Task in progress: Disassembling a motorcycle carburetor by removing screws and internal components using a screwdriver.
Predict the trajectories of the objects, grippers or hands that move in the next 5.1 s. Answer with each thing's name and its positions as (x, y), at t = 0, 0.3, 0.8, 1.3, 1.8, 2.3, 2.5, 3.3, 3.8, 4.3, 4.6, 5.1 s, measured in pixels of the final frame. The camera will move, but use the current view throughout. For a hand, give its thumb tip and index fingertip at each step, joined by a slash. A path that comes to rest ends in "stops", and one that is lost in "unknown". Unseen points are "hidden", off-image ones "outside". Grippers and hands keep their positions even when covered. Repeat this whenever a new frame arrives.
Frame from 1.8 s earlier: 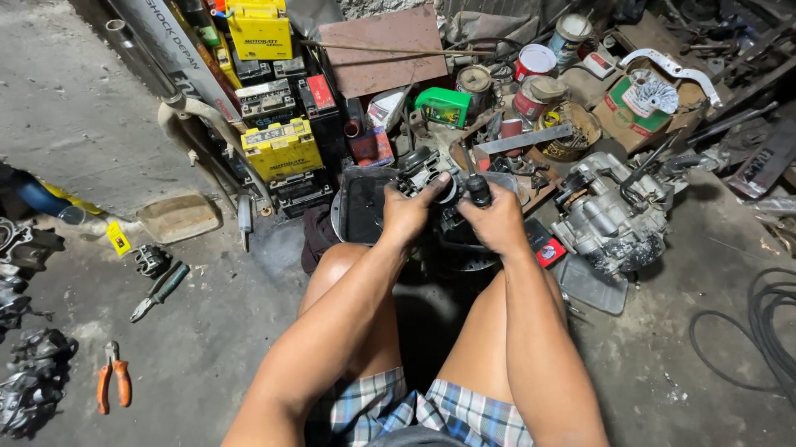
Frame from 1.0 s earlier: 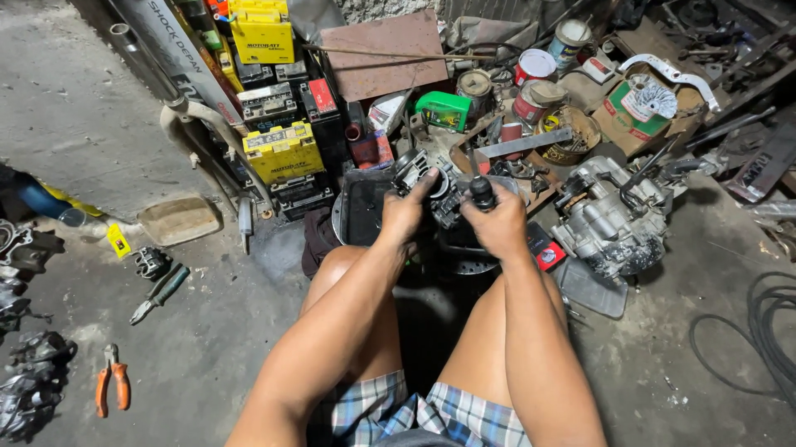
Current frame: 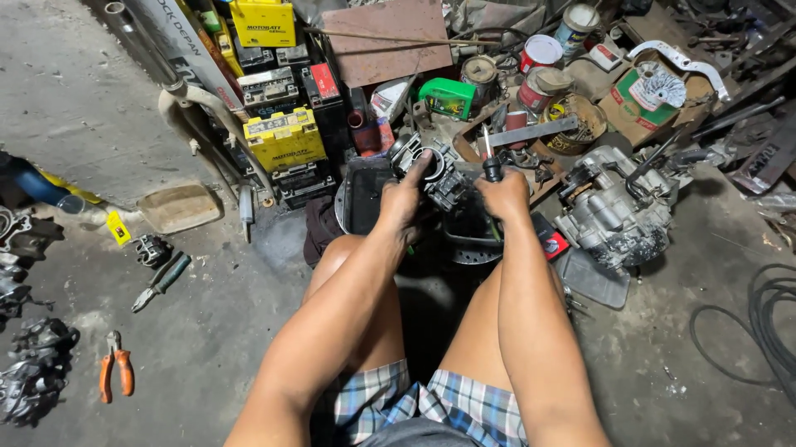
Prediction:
metal motorcycle carburetor: (430, 173) (429, 170) (424, 166) (429, 159) (437, 142) (423, 153) (429, 151) (401, 150) stops
orange and black screwdriver: (493, 169) (499, 163) (490, 172) (478, 179) (502, 174) (488, 180) (493, 179) (476, 174) stops
left hand: (429, 155)/(416, 177) (426, 156)/(417, 179) (415, 151)/(414, 174) (411, 137)/(418, 160) (431, 150)/(403, 156) (419, 144)/(390, 160) (420, 154)/(398, 159) (390, 143)/(366, 165) (385, 149)/(361, 168) (390, 147)/(365, 164) (396, 151)/(367, 163) (398, 151)/(367, 159)
right hand: (480, 182)/(485, 182) (484, 174)/(494, 174) (447, 191)/(474, 168) (431, 188)/(474, 165) (458, 161)/(487, 160) (447, 174)/(474, 174) (459, 171)/(483, 174) (474, 191)/(484, 163) (481, 192)/(490, 170) (484, 189)/(487, 172) (489, 184)/(486, 174) (492, 183)/(500, 172)

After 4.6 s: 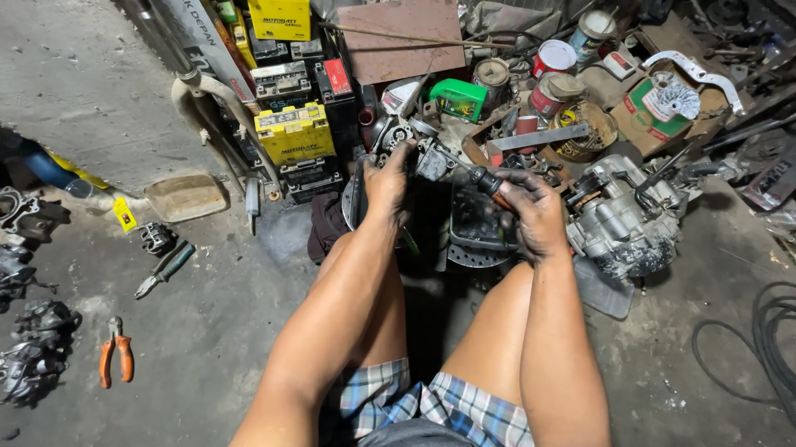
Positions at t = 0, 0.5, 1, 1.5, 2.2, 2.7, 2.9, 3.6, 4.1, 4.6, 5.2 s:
left hand: (410, 147)/(380, 158) (412, 147)/(380, 154) (418, 146)/(384, 153) (412, 150)/(390, 157) (410, 151)/(386, 155) (409, 145)/(385, 148) (414, 131)/(393, 137) (423, 148)/(400, 134) (416, 142)/(402, 130) (377, 109)/(385, 115) (380, 106)/(381, 109)
right hand: (503, 185)/(500, 175) (505, 184)/(514, 173) (524, 174)/(518, 173) (512, 175)/(530, 161) (496, 186)/(509, 173) (481, 199)/(490, 173) (481, 205)/(490, 174) (479, 208)/(477, 178) (478, 211)/(473, 180) (488, 199)/(503, 176) (525, 182)/(518, 178)

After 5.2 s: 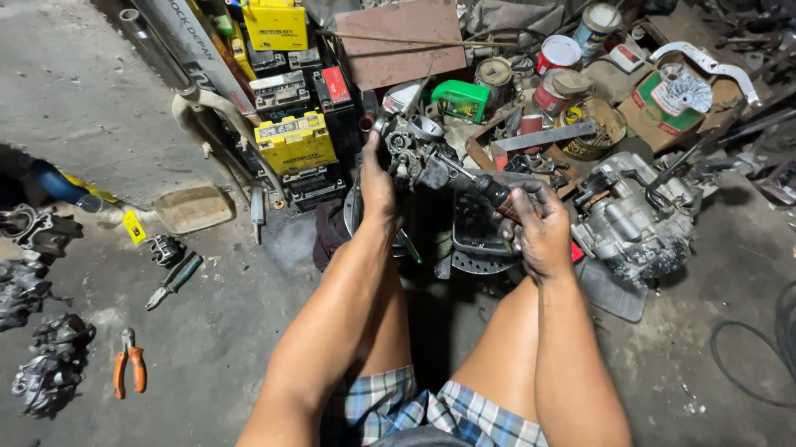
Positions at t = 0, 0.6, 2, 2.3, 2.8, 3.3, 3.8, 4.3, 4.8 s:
left hand: (373, 123)/(376, 124) (379, 132)/(386, 135) (380, 141)/(384, 140) stops
right hand: (522, 192)/(516, 188) (542, 186)/(524, 186) (530, 190)/(540, 175) (523, 189)/(522, 180) (524, 189)/(545, 173) (520, 195)/(535, 176) (518, 195)/(528, 176) (527, 184)/(528, 173) (539, 184)/(534, 175)

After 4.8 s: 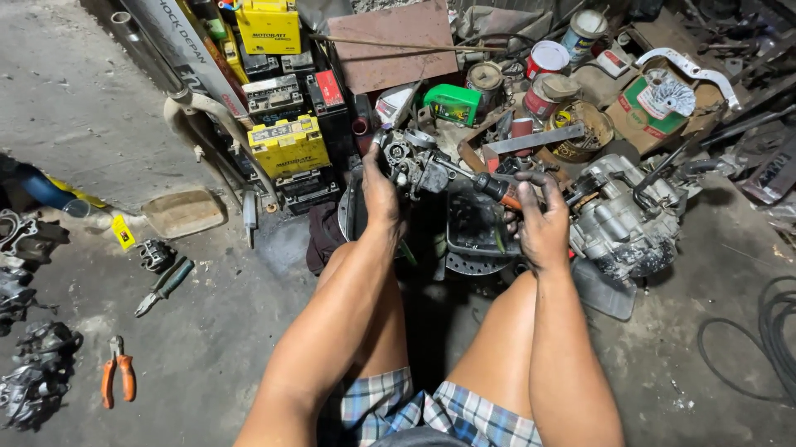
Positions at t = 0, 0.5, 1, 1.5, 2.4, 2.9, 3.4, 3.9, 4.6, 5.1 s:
right hand: (533, 184)/(528, 175) (535, 183)/(521, 176) (523, 188)/(511, 179) (506, 200)/(518, 180) (535, 186)/(518, 182) (494, 206)/(507, 187) (525, 180)/(535, 177) (517, 190)/(533, 175) (510, 196)/(543, 169) (510, 197)/(532, 172)

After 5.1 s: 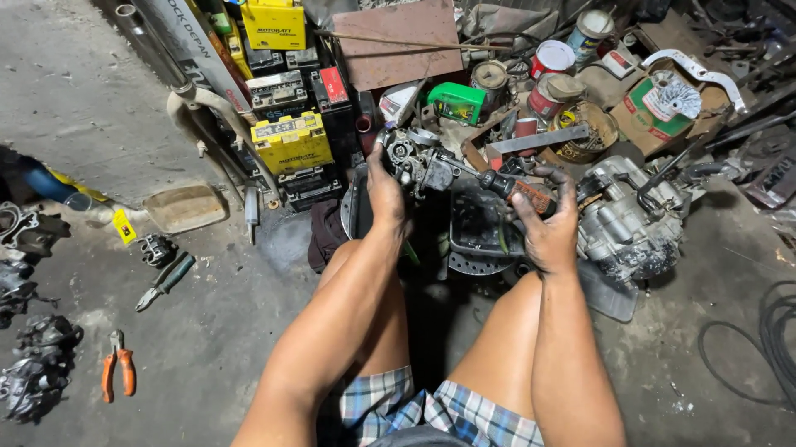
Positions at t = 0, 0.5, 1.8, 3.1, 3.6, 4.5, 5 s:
right hand: (515, 198)/(538, 173) (527, 191)/(536, 173) (529, 187)/(546, 166) (525, 191)/(523, 175) (526, 187)/(536, 170) (518, 195)/(542, 168) (517, 197)/(541, 167)

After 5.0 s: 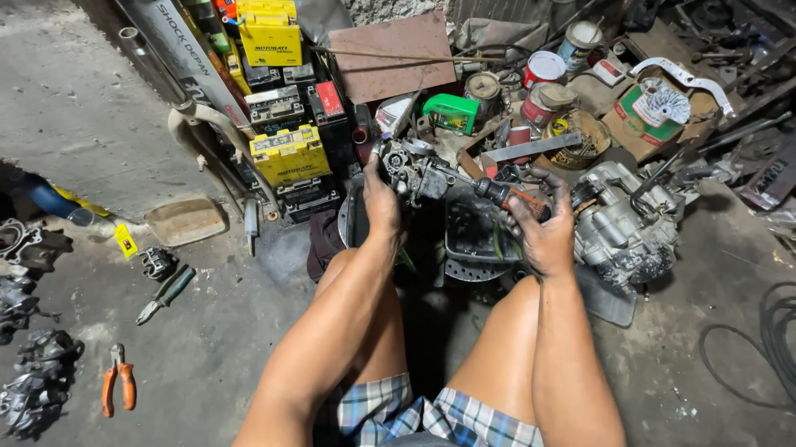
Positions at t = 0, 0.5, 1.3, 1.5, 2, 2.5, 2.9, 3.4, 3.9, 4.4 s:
right hand: (510, 204)/(533, 175) (539, 187)/(524, 179) (527, 192)/(542, 173) (511, 198)/(538, 174) (518, 196)/(539, 174) (527, 189)/(535, 174) (510, 196)/(533, 174) (513, 198)/(543, 171) (531, 190)/(534, 176) (524, 191)/(532, 176)

